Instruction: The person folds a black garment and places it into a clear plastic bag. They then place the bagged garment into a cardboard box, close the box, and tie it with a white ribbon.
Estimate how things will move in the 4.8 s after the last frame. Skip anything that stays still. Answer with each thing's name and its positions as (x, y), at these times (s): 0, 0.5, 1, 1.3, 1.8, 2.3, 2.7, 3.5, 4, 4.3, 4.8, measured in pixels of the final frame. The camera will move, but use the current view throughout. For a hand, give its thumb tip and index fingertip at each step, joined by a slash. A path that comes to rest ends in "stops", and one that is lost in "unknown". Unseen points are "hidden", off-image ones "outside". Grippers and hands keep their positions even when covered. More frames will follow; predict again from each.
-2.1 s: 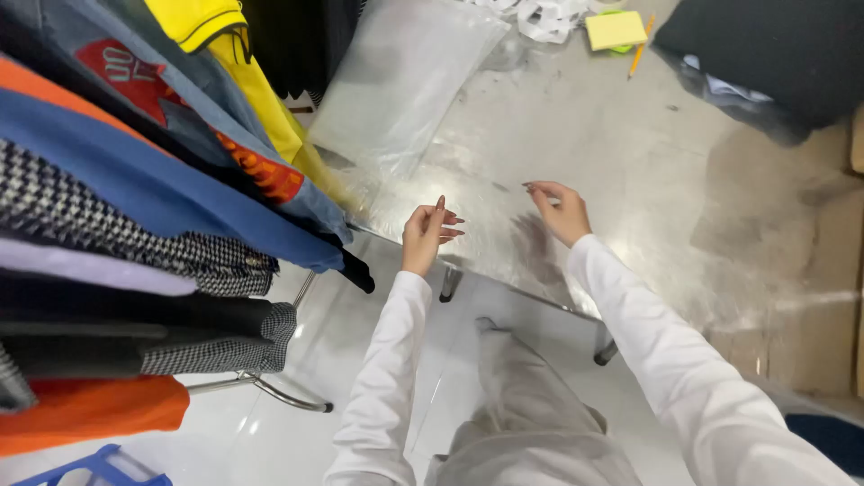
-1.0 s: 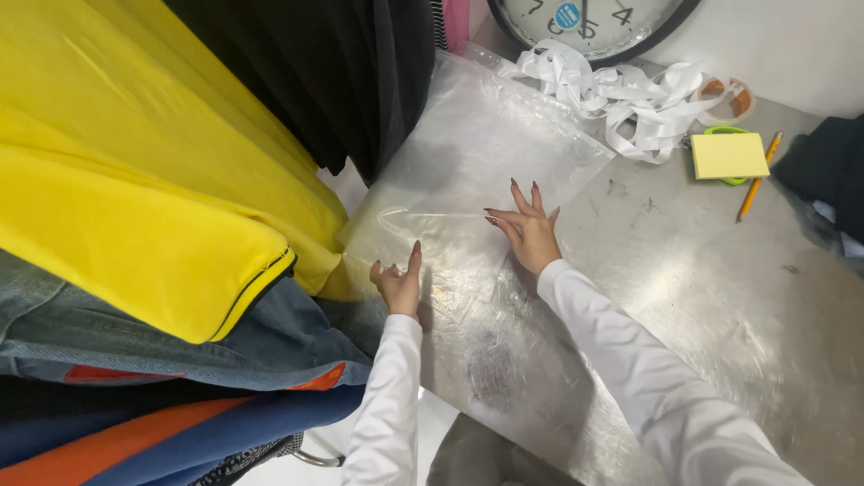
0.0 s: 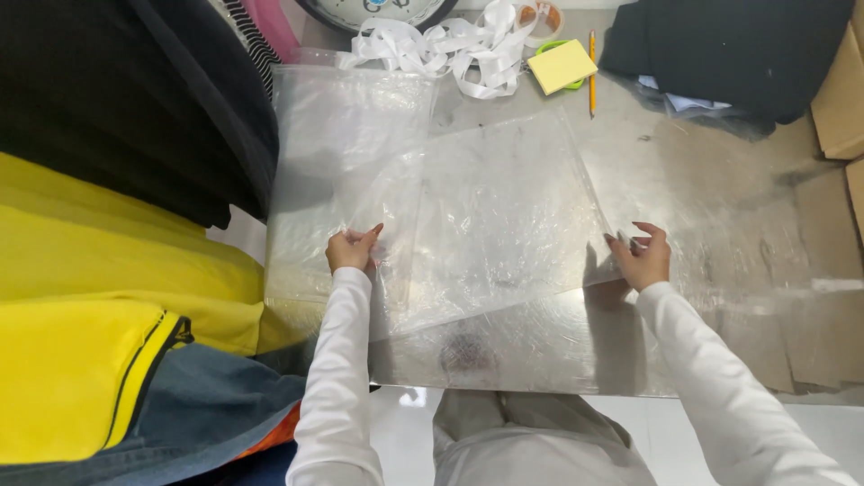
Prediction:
clear plastic bag: (466, 223) (480, 205) (493, 208) (503, 211) (547, 195) (490, 224) (477, 211) stops
black garment: (729, 51) (729, 51) (729, 51) (729, 51) (729, 51) (720, 50) (743, 32) (729, 188) (674, 175) (691, 183) (695, 209)
left hand: (379, 233)/(371, 238) (486, 207)/(468, 210) (590, 196)/(568, 211) (571, 188)/(565, 204) (613, 204)/(619, 171) (582, 222)/(565, 232) (671, 154)/(649, 163) (671, 194)/(626, 200) (629, 203)/(620, 217) (620, 204)/(606, 212) (553, 222)/(549, 218)
right hand: (608, 242)/(639, 225) (576, 254)/(585, 258) (610, 217)/(601, 213) (592, 181)/(588, 185) (763, 79)/(739, 110) (764, 97)/(797, 104) (815, 28)/(788, 47) (788, 234)/(797, 197) (731, 175)/(718, 196) (700, 170)/(703, 178) (711, 199)/(714, 190)

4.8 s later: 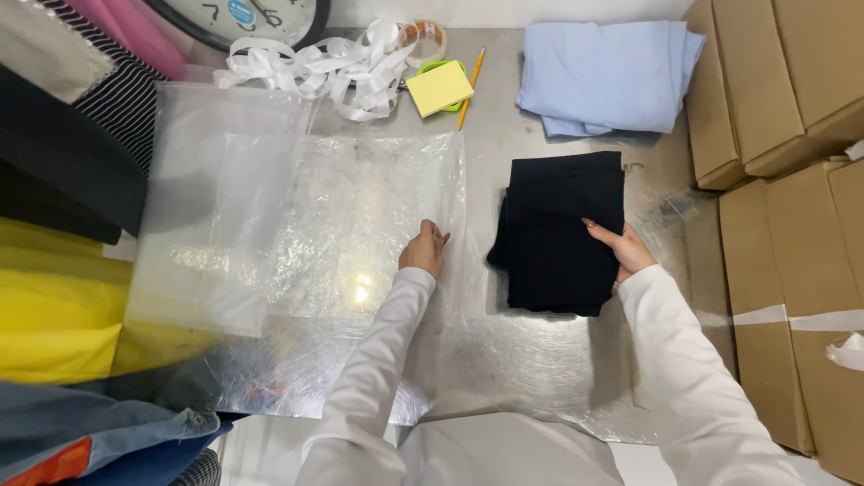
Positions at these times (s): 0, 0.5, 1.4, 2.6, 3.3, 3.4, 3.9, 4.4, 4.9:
clear plastic bag: (354, 229) (341, 240) (388, 244) (324, 246) (345, 284) (359, 275) (338, 259) (268, 134) (288, 209)
black garment: (560, 234) (458, 282) (431, 252) (273, 191) (273, 191) (296, 228) (297, 214) (266, 126) (281, 195)
left hand: (439, 240)/(436, 236) (435, 262)/(435, 262) (436, 310)/(422, 300) (359, 307)/(345, 327) (307, 378)/(293, 398) (276, 351)/(281, 358) (236, 308)/(244, 309) (64, 120)/(81, 137) (180, 245)/(189, 248)
right hand: (581, 223)/(590, 213) (479, 257)/(474, 249) (451, 239)/(450, 227) (352, 229)/(350, 228) (464, 204)/(466, 214) (428, 225)/(427, 218) (385, 194)/(394, 196) (326, 40)/(335, 59) (358, 234)/(362, 245)

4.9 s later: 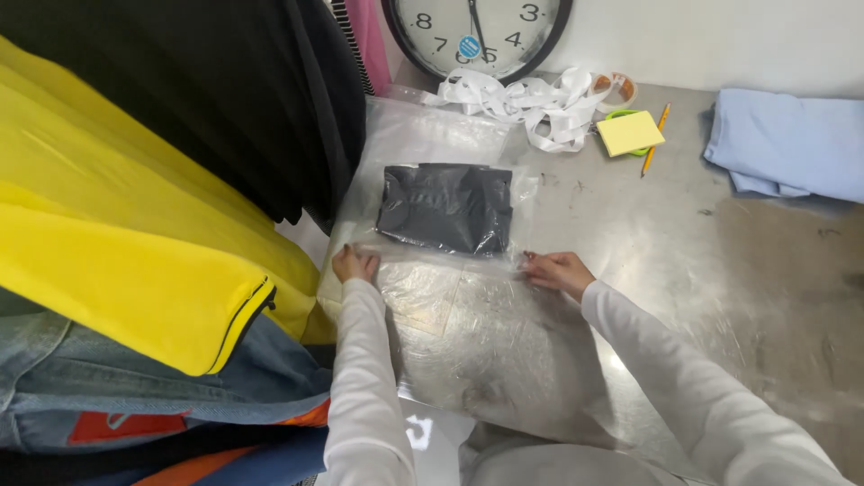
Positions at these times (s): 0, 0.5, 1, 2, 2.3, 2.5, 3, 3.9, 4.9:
clear plastic bag: (445, 223) (454, 199) stops
brown cardboard box: hidden hidden outside outside outside outside (824, 72) (747, 252) (710, 279)
left hand: (344, 240)/(343, 243) (558, 159)/(565, 141) outside outside outside outside (631, 117)/(615, 111) (625, 285)/(574, 164) (635, 290)/(576, 296)
right hand: (528, 256)/(525, 267) (741, 219)/(721, 208) outside outside outside outside outside outside outside

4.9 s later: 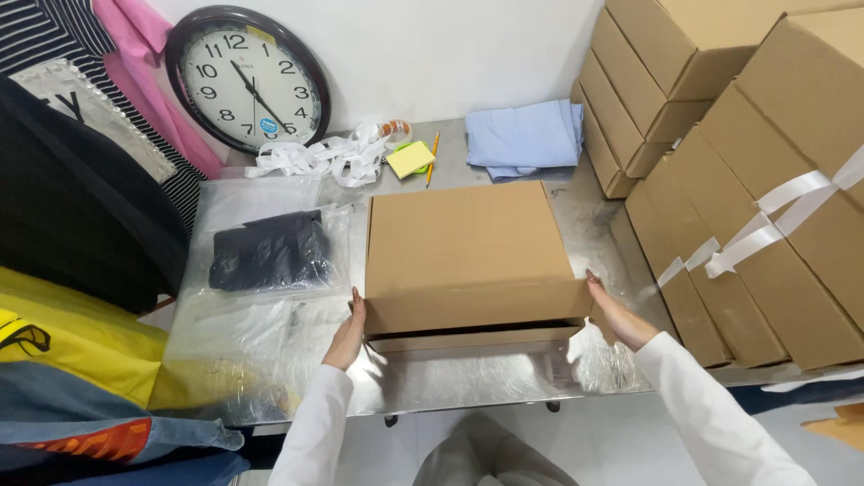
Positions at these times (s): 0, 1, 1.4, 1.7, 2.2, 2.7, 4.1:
clear plastic bag: (277, 254) (277, 254) (277, 254) (277, 254) (277, 254) (305, 272) (514, 269)
black garment: (270, 251) (270, 251) (270, 251) (270, 251) (270, 251) (301, 265) (518, 264)
brown cardboard box: (470, 263) (500, 218) (494, 227) stops
left hand: (364, 284)/(361, 307) (406, 196)/(374, 169) (416, 198)/(395, 182) (411, 197)/(391, 185) (210, 306)/(195, 298) (217, 282)/(219, 296) (432, 248)/(432, 253)
right hand: (589, 275)/(589, 274) (591, 164)/(590, 165) (582, 175)/(581, 166) (570, 167)/(589, 139) (372, 232)/(368, 223) (347, 234)/(370, 243) (604, 243)/(602, 245)

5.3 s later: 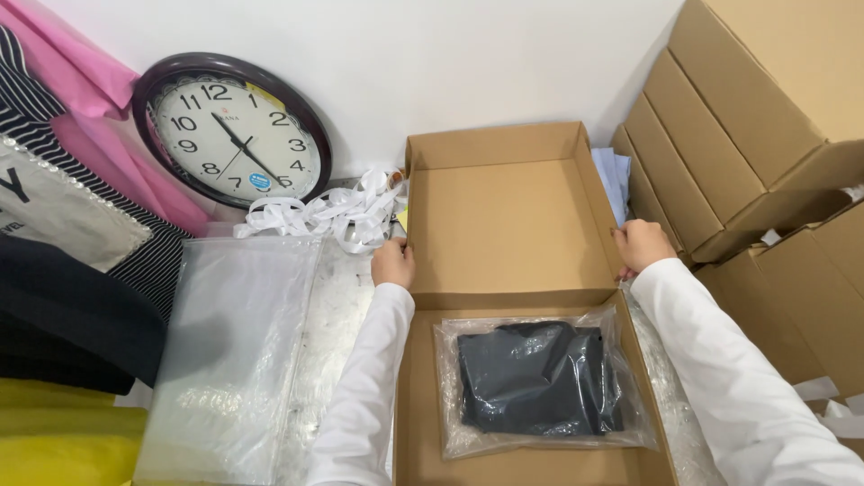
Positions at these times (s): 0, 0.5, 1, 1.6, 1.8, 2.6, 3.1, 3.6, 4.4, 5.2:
clear plastic bag: (540, 382) (540, 382) (540, 382) (540, 382) (540, 382) (540, 382) (535, 365) outside hidden hidden
black garment: (537, 379) (537, 379) (537, 379) (537, 379) (537, 379) (537, 379) (538, 359) outside hidden hidden
brown cardboard box: (520, 300) (535, 307) (600, 476) (570, 476) (549, 438) outside outside outside (575, 473) (547, 370)
left hand: (408, 249)/(408, 245) (401, 321)/(387, 294) (401, 449)/(340, 365) outside/(434, 482) outside/(442, 482) (414, 394)/(397, 377) (417, 407)/(398, 389) (424, 469)/(394, 480) outside/(402, 462) (328, 334)/(312, 287)
right hand: (610, 239)/(612, 243) (644, 283)/(653, 278) (818, 376)/(840, 322) outside/(740, 458) (716, 485)/(689, 458) (685, 408)/(742, 395) (584, 348)/(598, 324) (777, 464)/(820, 417) (776, 475)/(740, 421) (721, 277)/(715, 278)

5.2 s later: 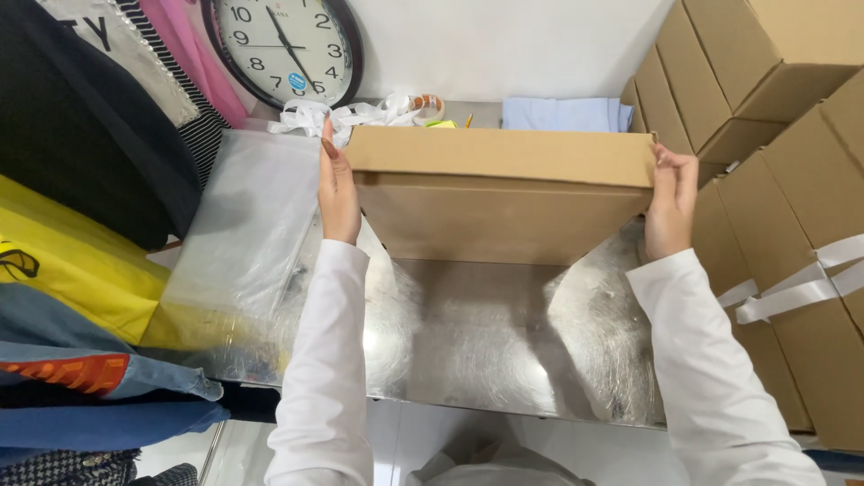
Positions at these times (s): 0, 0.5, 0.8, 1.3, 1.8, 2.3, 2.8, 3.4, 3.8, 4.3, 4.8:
brown cardboard box: (497, 192) (499, 238) (473, 246) stops
white ribbon: (358, 116) (358, 116) (358, 116) (358, 116) (368, 127) (345, 136) (382, 164) (377, 159) (383, 145) (391, 142) (438, 183)
left hand: (331, 144)/(324, 118) (356, 255)/(344, 229) (368, 294)/(366, 290) (358, 211)/(365, 205) (356, 192)/(366, 192) (355, 163)/(389, 168) (363, 161)/(379, 153) (337, 180)/(347, 185) (271, 166)/(269, 161) (401, 169)/(423, 199) (457, 177)/(479, 177)
right hand: (665, 165)/(661, 168) (651, 258)/(638, 230) (590, 282)/(586, 280) (491, 212)/(482, 205) (387, 179)/(395, 161) (355, 183)/(365, 187) (459, 167)/(454, 173) (512, 121)/(504, 132) (573, 114)/(561, 124) (596, 98)/(583, 108) (583, 212)/(570, 224)

